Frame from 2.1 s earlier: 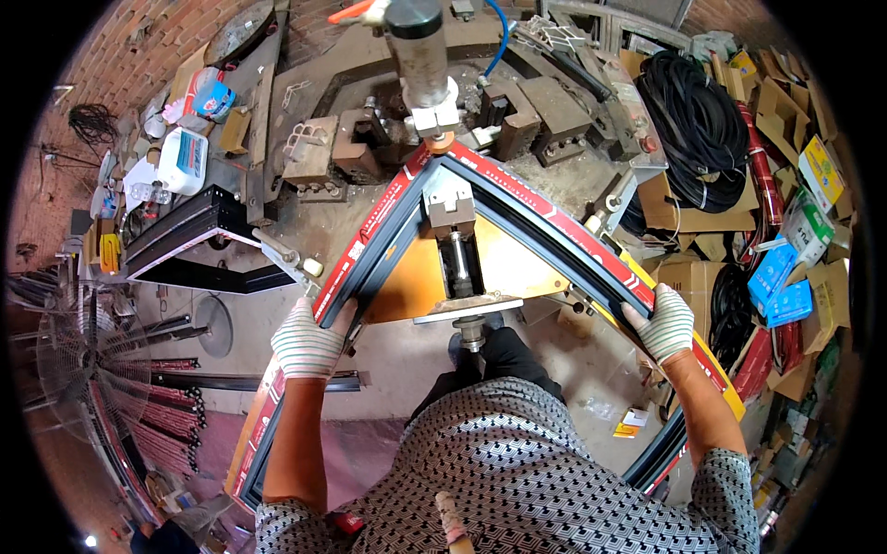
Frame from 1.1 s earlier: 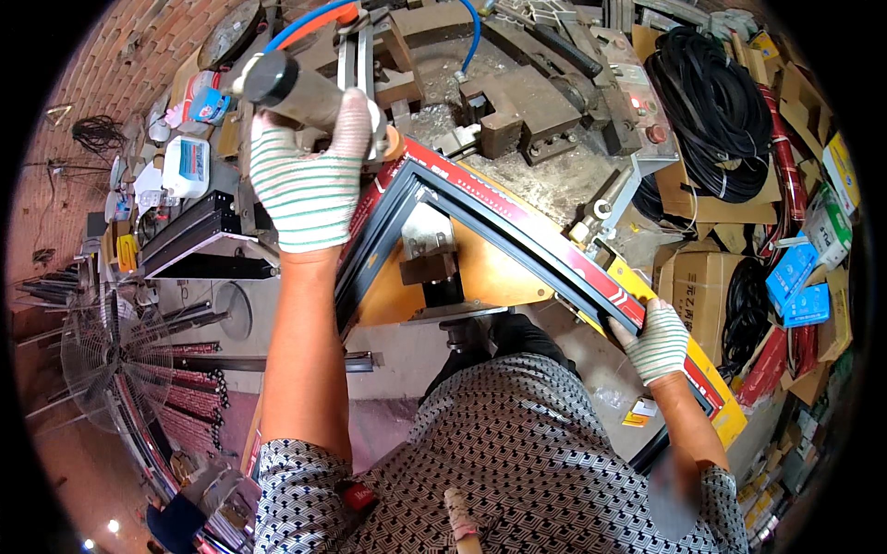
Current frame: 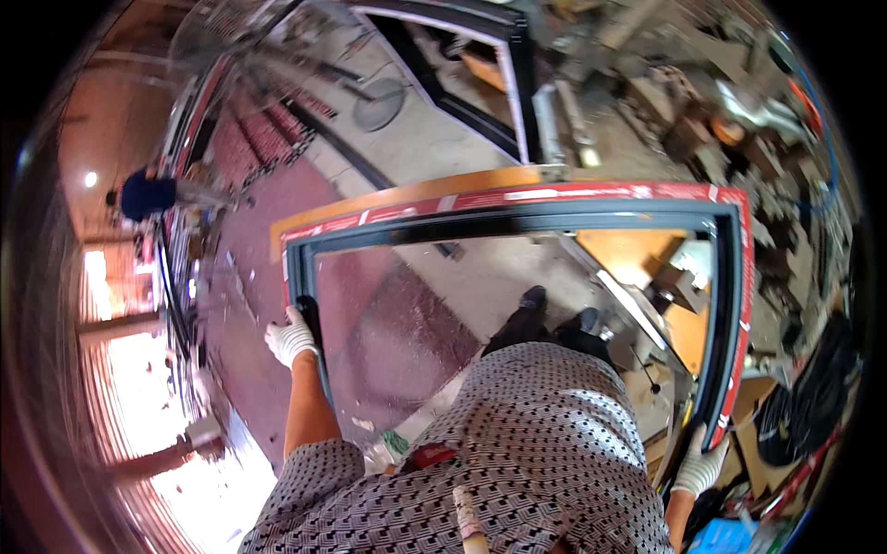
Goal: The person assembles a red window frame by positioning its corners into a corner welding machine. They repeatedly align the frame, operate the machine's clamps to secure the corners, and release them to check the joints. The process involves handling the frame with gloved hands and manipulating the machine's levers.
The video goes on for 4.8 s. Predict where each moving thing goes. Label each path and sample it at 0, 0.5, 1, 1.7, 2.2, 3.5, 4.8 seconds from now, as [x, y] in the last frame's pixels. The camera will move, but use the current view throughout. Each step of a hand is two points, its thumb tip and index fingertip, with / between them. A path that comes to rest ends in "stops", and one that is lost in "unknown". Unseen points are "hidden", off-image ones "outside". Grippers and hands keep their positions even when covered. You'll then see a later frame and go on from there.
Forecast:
red and dark gray window frame: [534, 208] [524, 213] [602, 204] [648, 213] [633, 270] [712, 239] [702, 221]
left hand: [291, 304]/[277, 323] [305, 324]/[305, 339] [302, 309]/[297, 328] [283, 244]/[276, 262] [329, 179]/[307, 188] [612, 208]/[571, 167] [613, 203]/[568, 168]
right hand: [703, 427]/[724, 435] [715, 414]/[732, 423] [703, 425]/[719, 442] [677, 491]/[680, 505] [601, 546]/outside outside outside

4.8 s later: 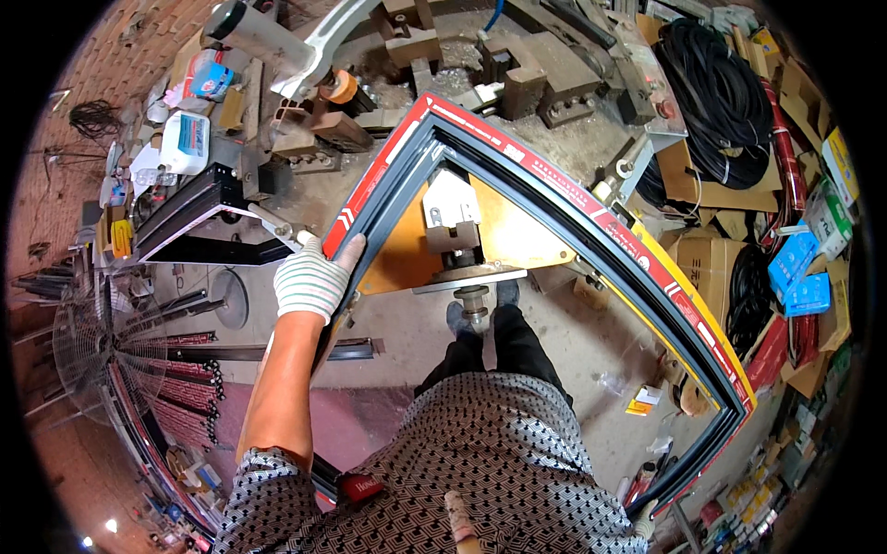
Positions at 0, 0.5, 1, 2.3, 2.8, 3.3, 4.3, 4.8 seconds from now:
red and dark gray window frame: [464, 141] [582, 235] [582, 239] [441, 123] stops
left hand: [359, 242]/[315, 254] [347, 232]/[310, 243] [344, 234]/[298, 238] [368, 248]/[332, 259] [368, 249]/[329, 261] stops
right hand: [657, 498]/[642, 515] [650, 500]/[643, 514] [651, 500]/[642, 513] [603, 254]/[631, 230] [594, 248]/[627, 230] [598, 247]/[628, 234] [593, 247]/[623, 233] [589, 245]/[622, 234]

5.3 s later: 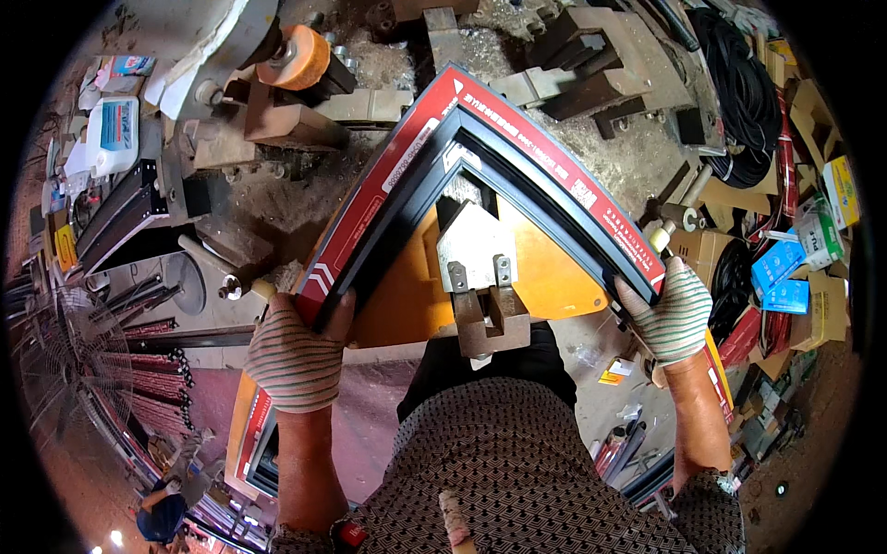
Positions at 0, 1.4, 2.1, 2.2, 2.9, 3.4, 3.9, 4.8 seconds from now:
swivel clamp arm with pneumatic cylinder: [211, 48] [211, 48] [211, 48] [211, 48] [211, 48] outside outside outside
left hand: [347, 296]/[299, 306] [343, 294]/[299, 306] [348, 290]/[294, 296] [349, 287]/[297, 293] [202, 108]/[137, 106] outside outside [308, 347]/[271, 345]
right hand: [619, 284]/[658, 277] [620, 282]/[658, 271] [617, 277]/[656, 272] [616, 273]/[656, 272] [609, 268]/[646, 256] [609, 268]/[644, 256] [609, 268]/[644, 257] [613, 269]/[652, 260]

